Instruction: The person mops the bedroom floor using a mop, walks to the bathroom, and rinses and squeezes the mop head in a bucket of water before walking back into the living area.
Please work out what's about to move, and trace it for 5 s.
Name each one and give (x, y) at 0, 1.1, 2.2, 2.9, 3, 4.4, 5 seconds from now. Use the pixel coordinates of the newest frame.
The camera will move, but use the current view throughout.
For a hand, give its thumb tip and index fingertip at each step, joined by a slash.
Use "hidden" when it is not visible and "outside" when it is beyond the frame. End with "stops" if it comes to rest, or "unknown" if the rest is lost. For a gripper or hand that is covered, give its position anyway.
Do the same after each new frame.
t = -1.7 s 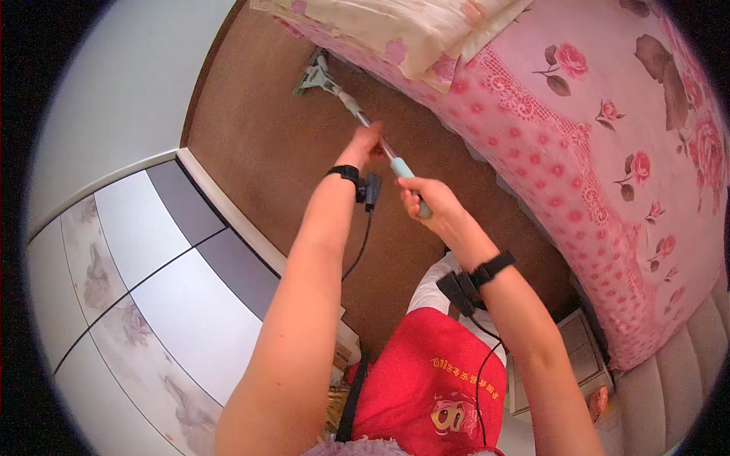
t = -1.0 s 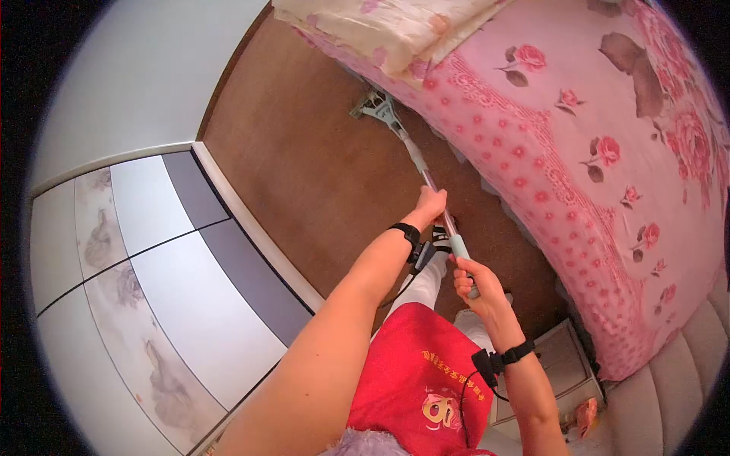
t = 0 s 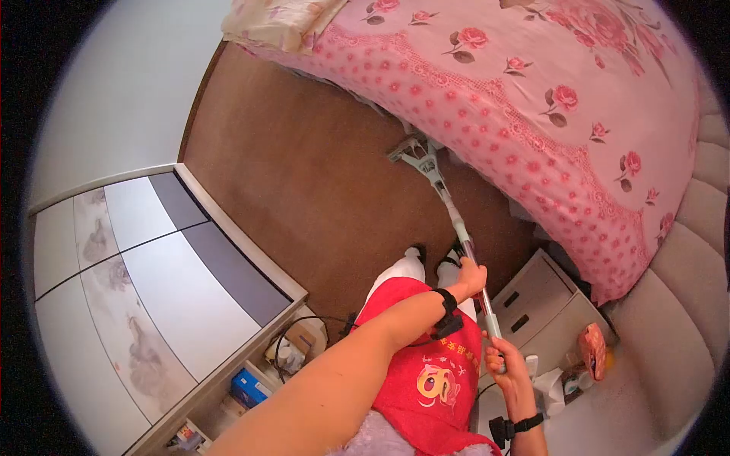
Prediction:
mint green sponge mop: (456, 222) (440, 306) (507, 345) (475, 357) (468, 357) (422, 396) (443, 376)
left hand: (481, 266)/(466, 265) (444, 339)/(439, 337) (500, 344)/(490, 346) (465, 361)/(456, 364) (464, 355)/(455, 358) (410, 404)/(402, 400) (432, 384)/(428, 377)
right hand: (496, 340)/(488, 335) (441, 399)/(437, 395) (479, 416)/(477, 407) (434, 413)/(427, 413) (431, 410)/(423, 409) (388, 449)/(382, 450) (401, 429)/(398, 432)

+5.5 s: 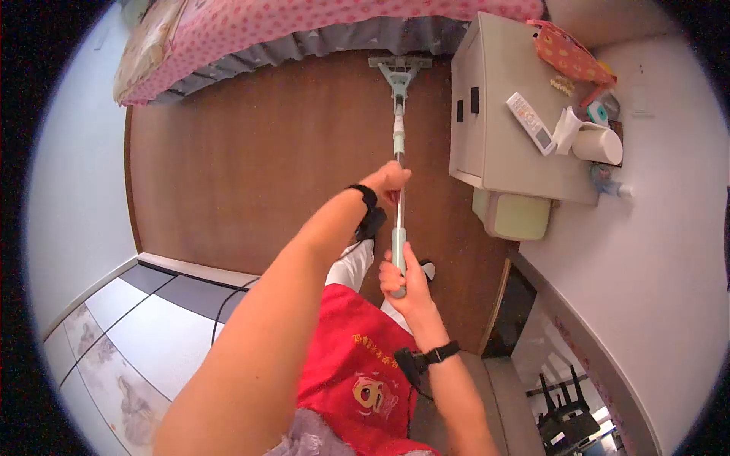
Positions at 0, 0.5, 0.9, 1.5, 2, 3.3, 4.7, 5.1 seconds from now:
mint green sponge mop: (399, 150) (435, 293) (425, 278) (345, 140) (396, 248) (301, 140) (320, 182) (277, 202)
left hand: (407, 177)/(399, 187) (444, 330)/(441, 329) (441, 325)/(432, 320) (367, 171)/(359, 174) (421, 274)/(417, 281) (329, 170)/(319, 167) (356, 209)/(345, 203) (314, 216)/(307, 214)
right hand: (408, 247)/(392, 259) (463, 403)/(451, 413) (446, 404)/(440, 413) (361, 233)/(347, 250) (439, 343)/(432, 357) (328, 219)/(315, 236) (375, 258)/(370, 277) (325, 258)/(326, 278)

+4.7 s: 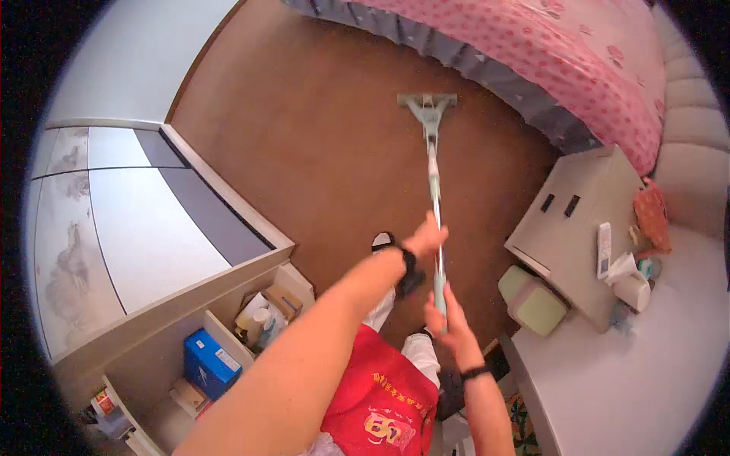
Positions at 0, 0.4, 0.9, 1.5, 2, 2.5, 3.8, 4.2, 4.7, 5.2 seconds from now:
mint green sponge mop: (435, 188) (377, 176) (453, 353) (434, 281) (359, 165) (430, 301) (397, 38) (435, 60) (515, 142) (558, 232)
left hand: (445, 232)/(434, 220) (398, 211)/(389, 204) (479, 405)/(468, 392) (454, 331)/(440, 318) (379, 197)/(359, 187) (463, 341)/(443, 331) (393, 52)/(395, 63) (437, 86)/(430, 95) (513, 173)/(500, 174) (541, 257)/(530, 251)
right hand: (449, 286)/(434, 301) (402, 259)/(390, 278) (485, 449)/outside (465, 388)/(454, 402) (382, 248)/(371, 267) (485, 394)/(476, 408) (414, 63)/(411, 66) (468, 108)/(458, 109) (533, 235)/(521, 228) (535, 323)/(529, 312)

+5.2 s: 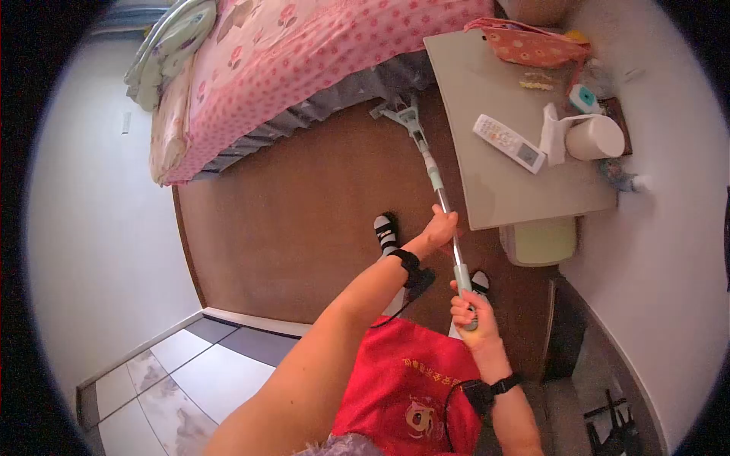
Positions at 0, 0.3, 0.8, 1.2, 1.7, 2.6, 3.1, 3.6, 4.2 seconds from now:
mint green sponge mop: (437, 185) (446, 224) (446, 277) (453, 313) (513, 371) (398, 351) (381, 353) (525, 364) (526, 365)
left hand: (454, 214)/(444, 217) (461, 256)/(450, 255) (465, 299)/(456, 290) (469, 321)/(458, 314) (532, 384)/(524, 378) (430, 341)/(429, 339) (412, 342)/(409, 340) (565, 361)/(563, 360) (558, 379)/(550, 379)
right hand: (466, 293)/(455, 286) (472, 331)/(459, 333) (471, 371)/(458, 378) (481, 398)/(471, 407) (549, 434)/(542, 441) (459, 409)/(457, 409) (435, 406)/(436, 416) (585, 424)/(583, 434) (588, 419)/(585, 431)

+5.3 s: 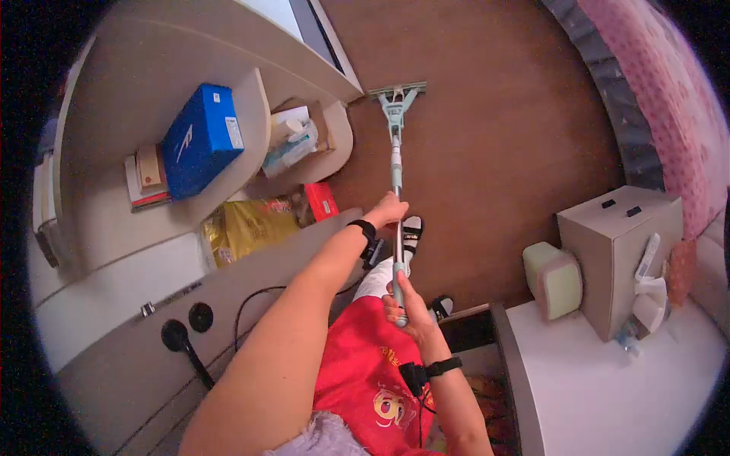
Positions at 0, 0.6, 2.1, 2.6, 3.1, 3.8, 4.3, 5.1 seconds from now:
mint green sponge mop: (397, 179) (385, 202) (435, 247) (451, 172) (458, 340) (529, 308) (482, 357) (435, 314)
left hand: (407, 207)/(397, 207) (394, 221)/(389, 227) (445, 285)/(435, 279) (454, 191)/(446, 193) (449, 367)/(445, 364) (518, 321)/(508, 311) (467, 373)/(459, 362) (448, 323)/(440, 321)
right hand: (404, 274)/(393, 291) (399, 292)/(394, 309) (446, 363)/(435, 377) (448, 266)/(435, 275) (445, 434)/(434, 441) (493, 388)/(482, 396) (451, 437)/(440, 445) (450, 399)/(439, 410)

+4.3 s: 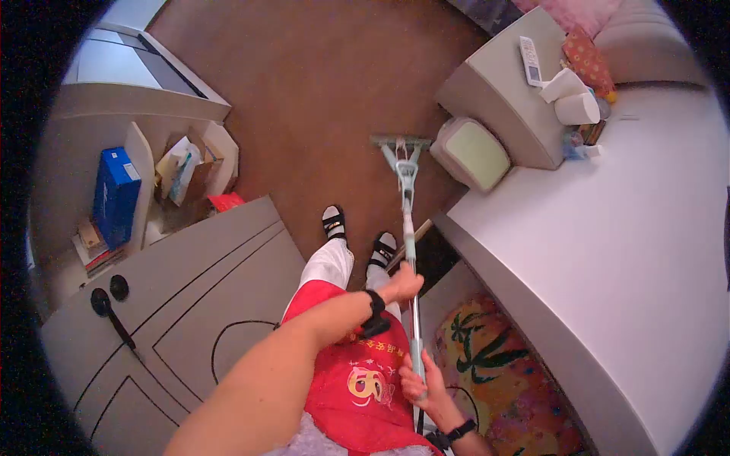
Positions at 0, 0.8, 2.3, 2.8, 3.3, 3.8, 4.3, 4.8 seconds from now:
mint green sponge mop: (409, 245) (310, 211) outside outside outside outside outside (183, 81)
gray door with black handle: (171, 325) (171, 325) (171, 325) (171, 325) (205, 327) outside outside outside
left hand: (418, 278)/(405, 271) (342, 222)/(339, 228) (101, 265)/(109, 276) (118, 272)/(119, 292) (153, 314)/(165, 347) (270, 307)/(299, 381) (504, 387)/(504, 409) (430, 287)/(437, 281)
right hand: (425, 351)/(414, 366) (374, 293)/(370, 313) (200, 46)/(203, 42) outside outside unknown

